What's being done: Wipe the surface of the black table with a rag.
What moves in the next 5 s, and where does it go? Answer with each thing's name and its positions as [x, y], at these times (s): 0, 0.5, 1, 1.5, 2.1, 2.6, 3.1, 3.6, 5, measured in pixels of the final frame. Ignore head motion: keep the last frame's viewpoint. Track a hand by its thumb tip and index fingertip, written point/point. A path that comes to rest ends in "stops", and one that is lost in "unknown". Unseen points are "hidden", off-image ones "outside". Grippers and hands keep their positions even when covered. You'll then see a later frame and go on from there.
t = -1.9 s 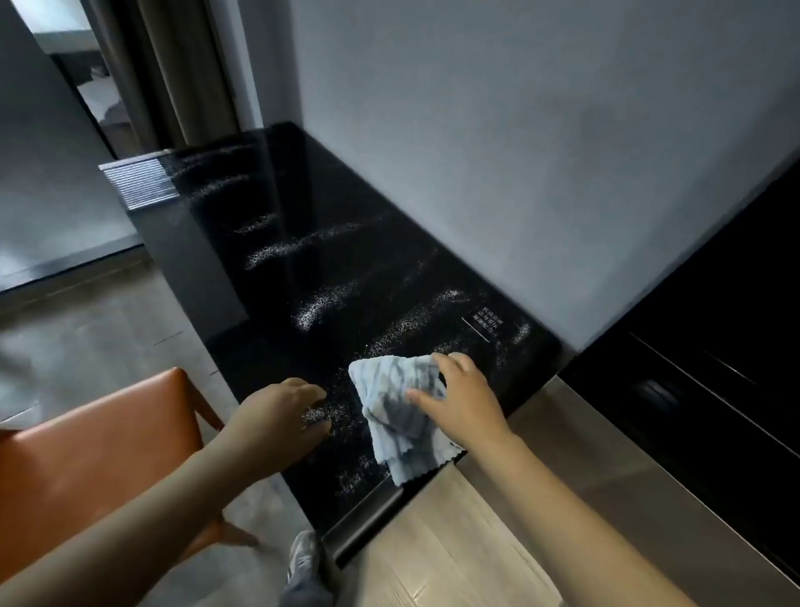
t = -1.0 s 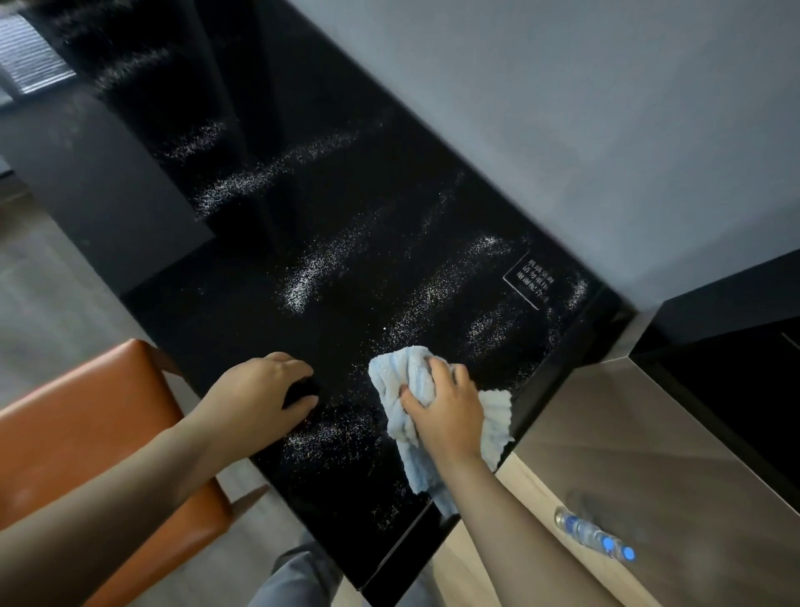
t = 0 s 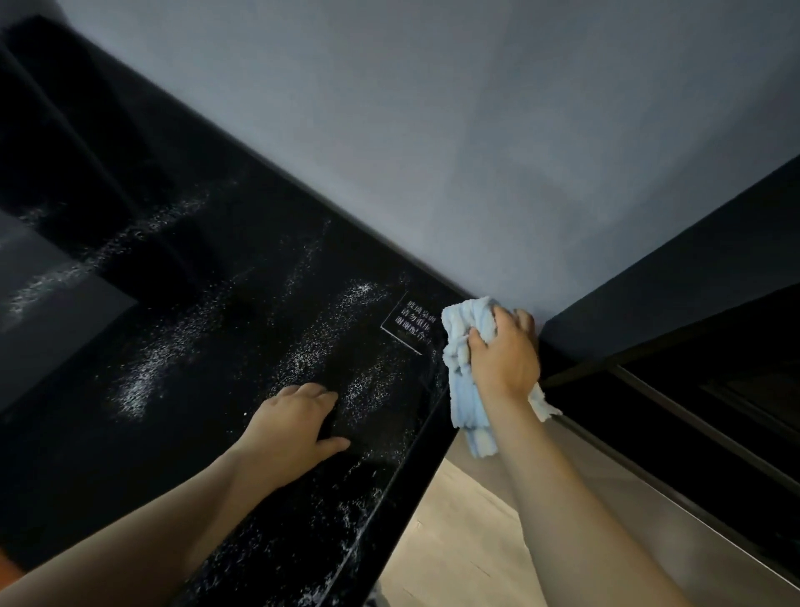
light blue rag: [475, 369] [471, 354] [459, 369] [457, 368] [447, 384] [426, 422] [399, 467] [385, 493] outside
left hand: [356, 434]/[343, 381] [361, 444]/[362, 360] [340, 462]/[356, 369] [340, 464]/[356, 371] [337, 463]/[356, 372] [335, 464]/[354, 371] [319, 496]/[332, 403] outside/[271, 478] outside/[273, 481]
right hand: [475, 329]/[492, 307] [485, 321]/[500, 308] [473, 337]/[487, 322] [441, 331]/[484, 326] [437, 353]/[477, 347] [416, 390]/[458, 380] [390, 431]/[437, 423] [376, 460]/[425, 447] [294, 606]/[356, 585]

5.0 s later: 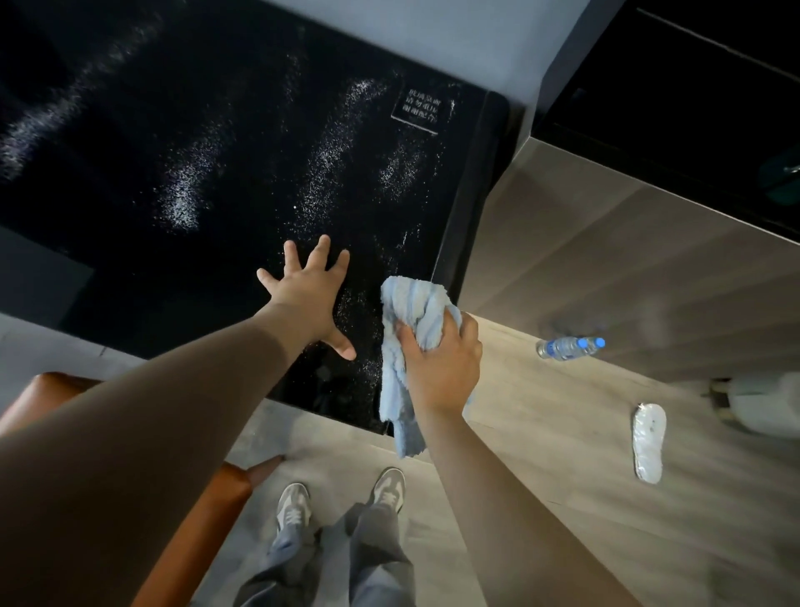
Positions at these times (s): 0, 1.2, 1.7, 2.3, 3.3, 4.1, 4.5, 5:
light blue rag: [412, 353] [373, 466] [416, 457] [473, 246] [477, 96] [469, 120] [466, 131] [465, 130]
left hand: [353, 360]/[345, 248] [312, 405]/[285, 304] [304, 397]/[287, 313] [347, 262]/[326, 198] [377, 220]/[343, 132] stops
right hand: [402, 321]/[444, 303] [369, 442]/[406, 421] [427, 409]/[458, 399] [488, 186]/[513, 187] [471, 66]/[485, 51] [462, 89]/[477, 86] [455, 106]/[472, 99] [441, 116]/[474, 91]

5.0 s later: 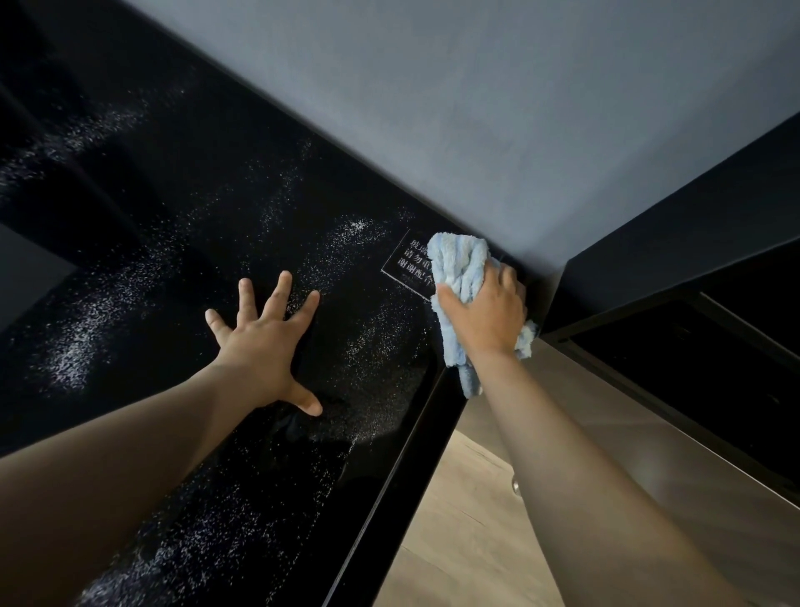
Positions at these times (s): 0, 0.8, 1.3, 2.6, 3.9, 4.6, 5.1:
light blue rag: [465, 304] [442, 347] [413, 401] [329, 556] outside outside outside
left hand: [322, 416]/[315, 289] [320, 414]/[316, 288] [294, 464]/[284, 344] outside/[176, 458] outside/[118, 523] outside/[19, 589] [36, 604]/[55, 463]
right hand: [439, 284]/[485, 261] [419, 327]/[456, 310] [390, 380]/[429, 360] [306, 532]/[363, 493] outside outside [300, 572]/[358, 553]

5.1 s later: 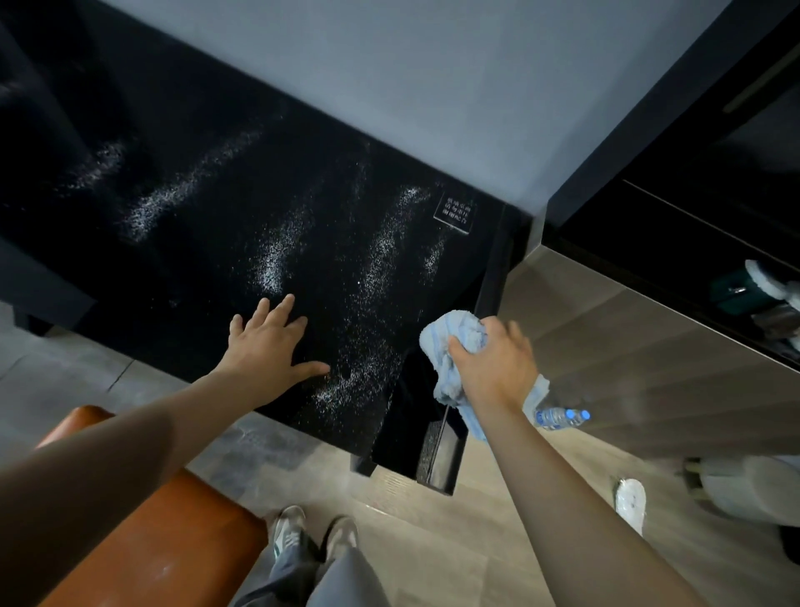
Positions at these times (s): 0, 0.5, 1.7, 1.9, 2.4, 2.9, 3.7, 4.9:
light blue rag: [465, 365] [465, 315] [491, 219] [486, 203] [476, 206] [478, 223] [469, 258] [446, 336]
left hand: [330, 362]/[305, 311] [345, 307]/[321, 267] [376, 267]/[350, 213] [373, 274]/[349, 215] [372, 280]/[347, 220] [372, 280]/[348, 220] [371, 279]/[348, 219] [339, 360]/[322, 296]
right hand: [454, 337]/[480, 327] [450, 300]/[460, 286] [488, 198]/[488, 197] [479, 182]/[481, 180] [461, 191]/[460, 182] [451, 210]/[454, 195] [436, 248]/[438, 231] [401, 333]/[405, 309]

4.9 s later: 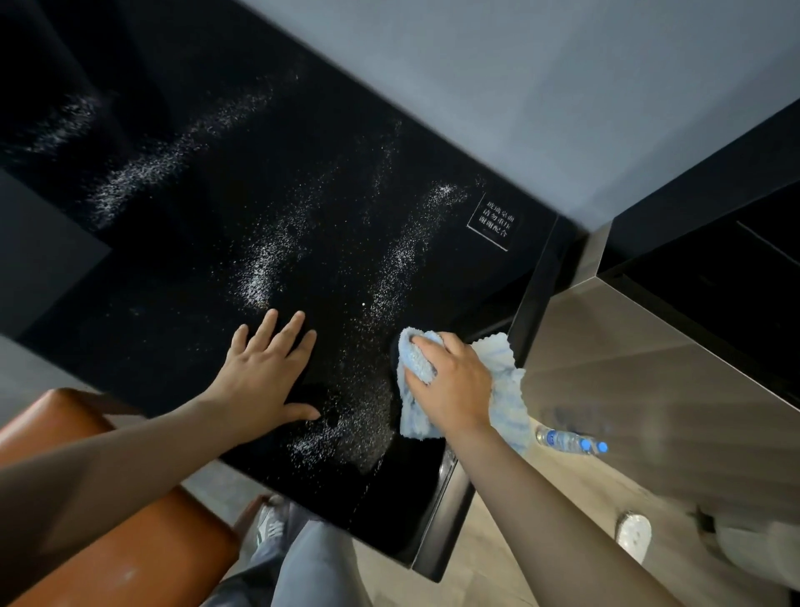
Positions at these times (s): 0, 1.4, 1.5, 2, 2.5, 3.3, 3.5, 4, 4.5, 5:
light blue rag: [460, 386] [386, 554] [386, 558] [369, 530] [465, 374] [526, 216] [517, 208] [503, 198] [494, 225] [475, 261]
left hand: [324, 409]/[314, 322] [275, 488]/[287, 357] [274, 488]/[286, 357] [275, 486]/[286, 356] [299, 433]/[291, 351] [378, 266]/[369, 190] [379, 270]/[366, 194] [378, 272]/[366, 196] [377, 272]/[365, 196] [367, 281]/[353, 210]
right hand: [406, 374]/[416, 344] [323, 551]/[335, 500] [320, 557]/[332, 506] [349, 509]/[359, 460] [453, 341]/[469, 304] [522, 183]/[531, 171] [509, 184]/[513, 171] [480, 180]/[479, 162] [453, 212]/[452, 188] [431, 247]/[431, 223]

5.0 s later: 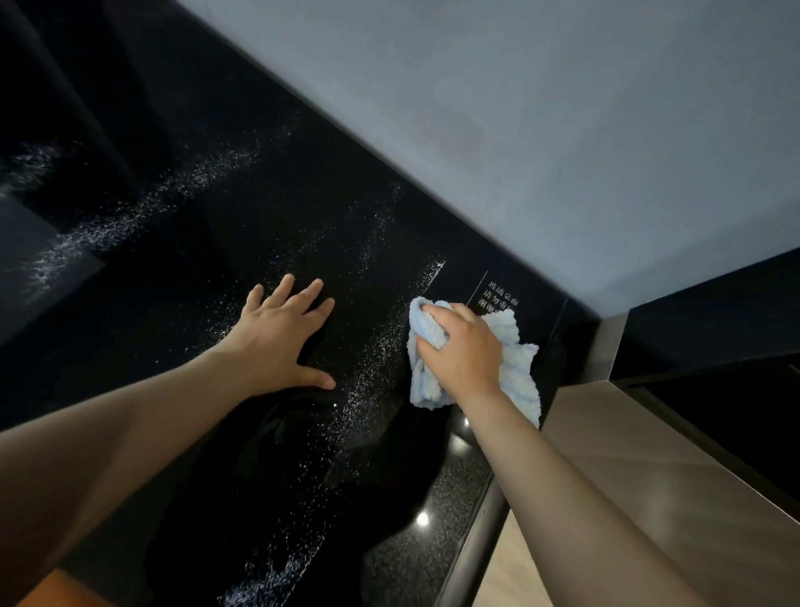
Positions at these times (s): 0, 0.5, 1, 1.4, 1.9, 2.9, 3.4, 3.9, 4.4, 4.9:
light blue rag: [470, 357] [443, 404] [418, 456] [396, 507] [378, 547] outside outside outside outside [464, 398]
left hand: [339, 382]/[332, 292] [253, 510]/[260, 375] [232, 535]/[244, 389] [228, 535]/[246, 389] [226, 531]/[249, 388] [159, 595]/[134, 460] [157, 590]/[132, 455] [153, 599]/[130, 458] [152, 569]/[144, 436] [298, 399]/[279, 314]
right hand: [420, 336]/[423, 307] [389, 385]/[395, 351] [361, 435]/[368, 397] [334, 480]/[344, 440] [307, 521]/[319, 482] outside/[257, 592] outside outside outside/[306, 594] [460, 358]/[465, 329]

